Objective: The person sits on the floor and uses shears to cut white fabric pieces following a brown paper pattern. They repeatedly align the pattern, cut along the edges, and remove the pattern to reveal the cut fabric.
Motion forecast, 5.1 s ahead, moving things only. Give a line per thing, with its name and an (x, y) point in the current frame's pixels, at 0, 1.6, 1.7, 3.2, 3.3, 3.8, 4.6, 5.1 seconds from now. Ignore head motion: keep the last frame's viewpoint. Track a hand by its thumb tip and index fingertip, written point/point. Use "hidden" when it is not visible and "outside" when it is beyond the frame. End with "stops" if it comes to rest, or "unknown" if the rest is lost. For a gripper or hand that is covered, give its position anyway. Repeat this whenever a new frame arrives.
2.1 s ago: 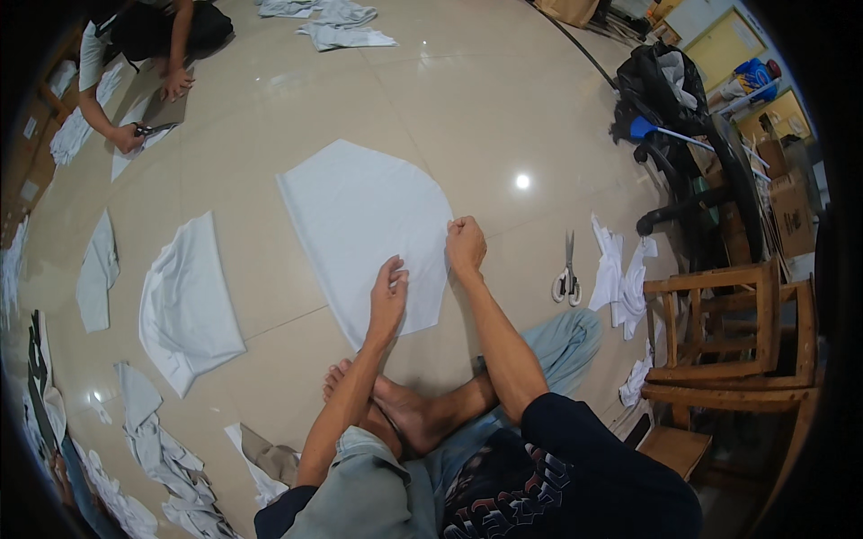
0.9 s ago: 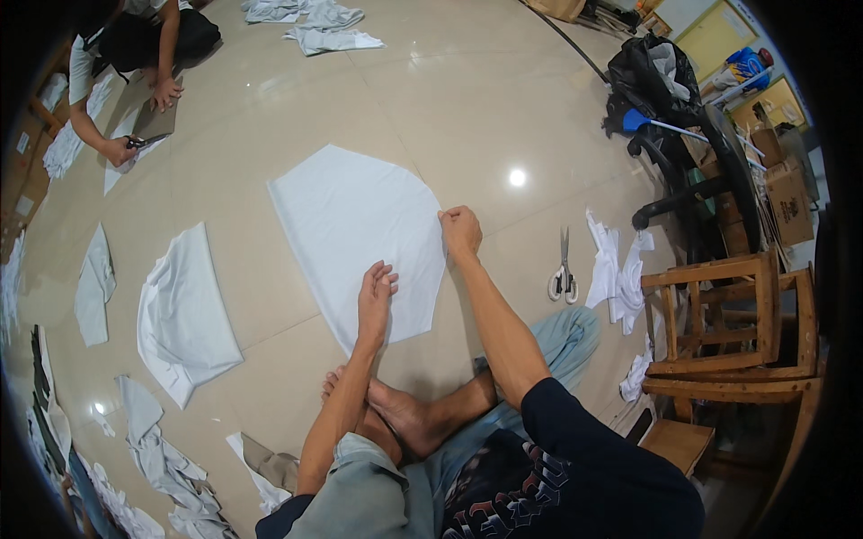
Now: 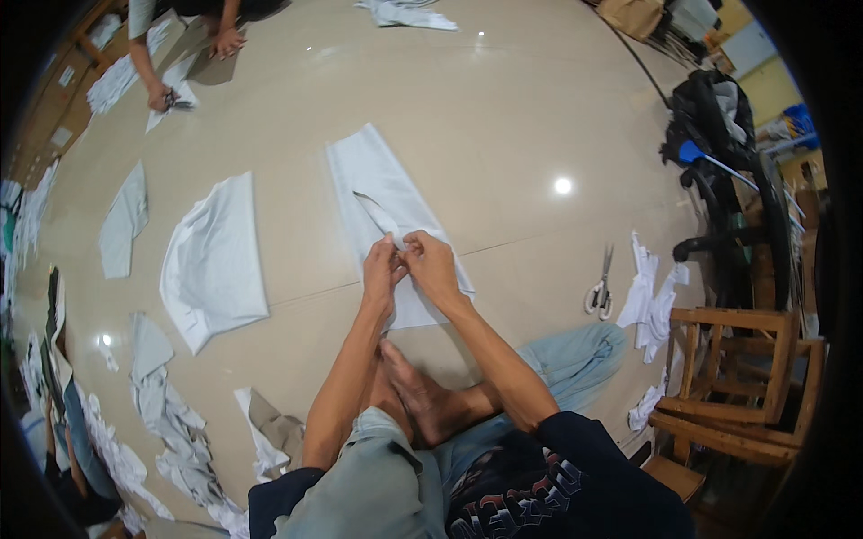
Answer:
white and tan curved fabric piece: (388, 222) (372, 239) (373, 239) (421, 277) (413, 254) (402, 191) (415, 211) (419, 218)
left hand: (387, 236)/(395, 240) (341, 251)/(351, 264) (348, 248)/(359, 261) (234, 267)/(233, 241) (246, 228)/(240, 207) (204, 168)/(199, 145) (317, 293)/(291, 274) (329, 317)/(329, 299)
right hand: (405, 252)/(407, 241) (426, 237)/(420, 236) (404, 246)/(401, 241) (622, 249)/(622, 225) (605, 226)/(604, 205) (619, 189)/(623, 171) (524, 268)/(534, 257) (518, 289)/(516, 275)

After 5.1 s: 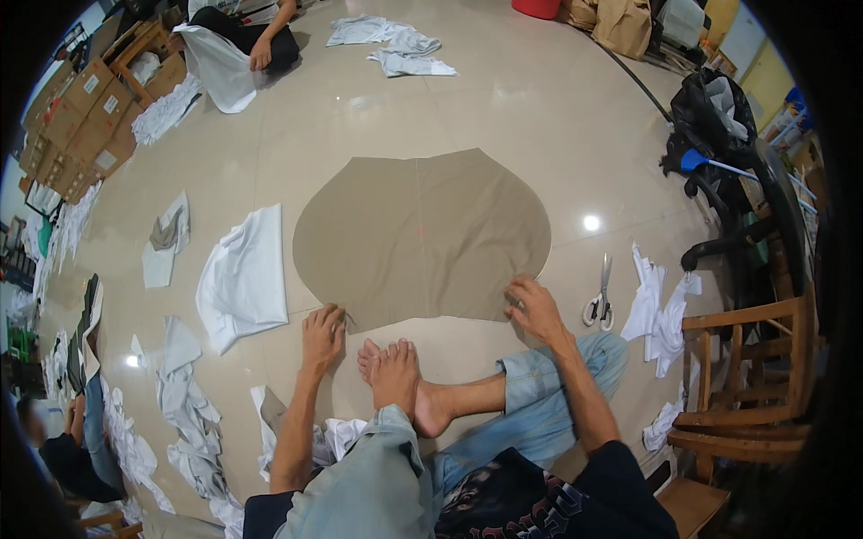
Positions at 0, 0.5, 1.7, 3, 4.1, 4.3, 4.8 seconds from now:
white and tan curved fabric piece: (421, 239) (422, 236) (407, 257) (406, 251) (408, 253) (411, 242) (409, 231)
left hand: (341, 325)/(343, 310) (329, 316)/(333, 303) (323, 257)/(319, 264) (325, 245)/(318, 254) (384, 260)/(365, 228) unknown
right hand: (515, 302)/(513, 289) (534, 299)/(534, 296) (487, 204)/(489, 192) (486, 196)/(489, 180) (438, 243)/(450, 210) (437, 229)/(447, 196) (553, 219)/(572, 206)

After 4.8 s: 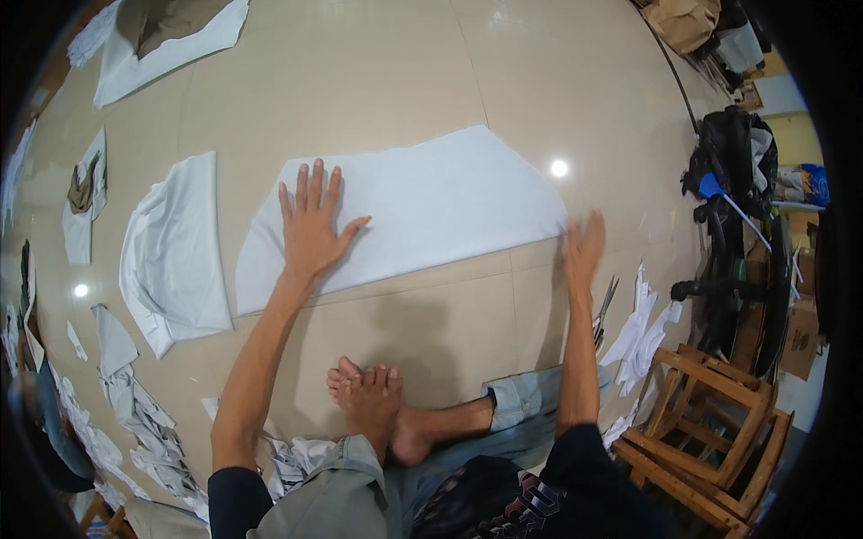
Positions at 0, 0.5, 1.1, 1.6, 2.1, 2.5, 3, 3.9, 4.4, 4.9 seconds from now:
white-handled shears: (603, 313) (600, 324) (511, 364) (441, 333) (430, 331) (430, 333) (430, 330) (423, 313) (420, 298) (418, 293)
left hand: (363, 218)/(334, 170) (389, 243)/(362, 199) (391, 244)/(362, 198) (402, 258)/(364, 199) (401, 257)/(363, 198) unknown
right hand: (570, 223)/(593, 211) (587, 323)/(602, 313) (519, 340)/(518, 309) (445, 325)/(443, 293) (428, 325)/(432, 295) (424, 327)/(431, 297) (426, 324)/(432, 297) (420, 305)/(427, 277) (417, 288)/(423, 264) (415, 283)/(422, 257)

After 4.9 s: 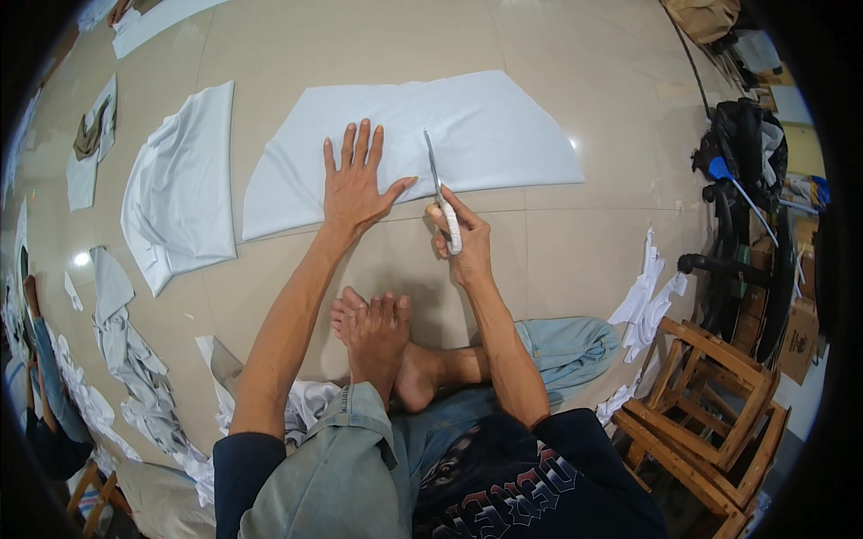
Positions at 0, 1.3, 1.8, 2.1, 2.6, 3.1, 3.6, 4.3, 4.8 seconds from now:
white and tan curved fabric piece: (407, 143) (407, 143) (407, 143) (407, 143) (407, 143) (397, 144) (290, 149) (502, 145) (496, 157)
white cut fabric half: hidden hidden hidden hidden hidden (490, 131) (490, 131) (490, 131) (510, 147)
white-handled shears: (441, 197) (434, 165) (430, 151) (427, 137) (425, 128) (485, 170) (564, 289) (562, 275) (564, 279)
right hand: (431, 211)/(438, 190) (428, 182)/(436, 166) (423, 170)/(431, 156) (419, 158)/(428, 144) (419, 146)/(427, 135) (481, 186)/(486, 162) (563, 291)/(563, 270) (562, 279)/(560, 261) (576, 276)/(572, 257)

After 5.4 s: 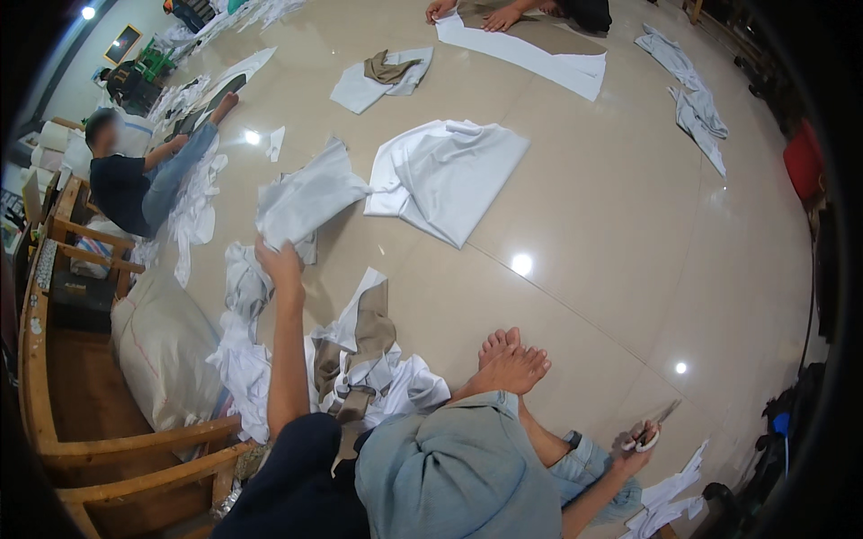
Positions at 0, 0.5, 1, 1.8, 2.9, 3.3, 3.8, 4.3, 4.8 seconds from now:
white and tan curved fabric piece: (307, 197) (345, 190) stops
white-handled shears: (649, 430) (672, 475) (677, 468) stops
large white fabric sheet with brown pattern: (445, 175) (455, 170) (566, 243) (592, 263) (627, 251) (666, 293) (675, 203) (659, 200) (772, 164)
left hand: (280, 239)/(264, 233) (460, 184)/(458, 181) (596, 342)/(609, 335) (488, 213)/(475, 185) (509, 115)/(515, 98) (306, 17)/(321, 0) (718, 68)/(715, 69) outside outside
right hand: (656, 431)/(659, 424) (662, 469)/(673, 469) (631, 362)/(643, 352) (665, 310)/(681, 297) (617, 380)/(615, 353) (747, 428)/(754, 437) (753, 243)/(771, 170) (697, 378)/(693, 377) unknown

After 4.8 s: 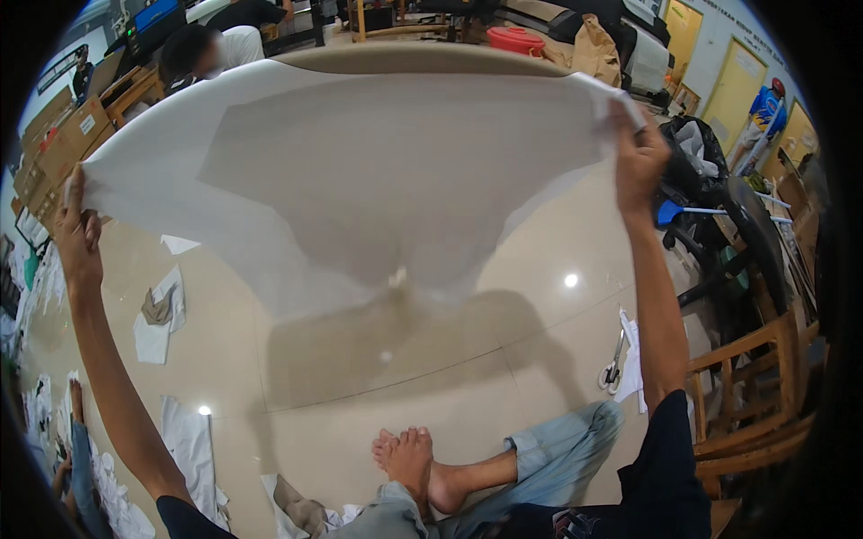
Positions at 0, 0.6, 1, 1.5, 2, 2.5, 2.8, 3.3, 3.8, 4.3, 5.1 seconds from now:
large white fabric sheet with brown pattern: (371, 175) (361, 323) (365, 309) (361, 325) (368, 353) (364, 351) (365, 340) (362, 334) (350, 336) stops
left hand: (85, 185)/(89, 169) (208, 417)/(216, 413) (264, 412)/(267, 410) (253, 427)/(258, 426) (224, 462)/(230, 461) (225, 371)/(227, 373) (243, 339)/(245, 344) (243, 323)/(241, 331) (252, 355)/(240, 343) (244, 356)/(242, 342) (247, 350)/(244, 337)
right hand: (613, 110)/(616, 98) (561, 309)/(541, 319) (500, 339)/(496, 333) (505, 348)/(501, 345) (550, 357)/(545, 357) (494, 274)/(495, 287) (459, 255)/(465, 268) (435, 241)/(446, 243) (449, 262)/(446, 257) (453, 258)/(447, 251) (455, 257)/(448, 250)

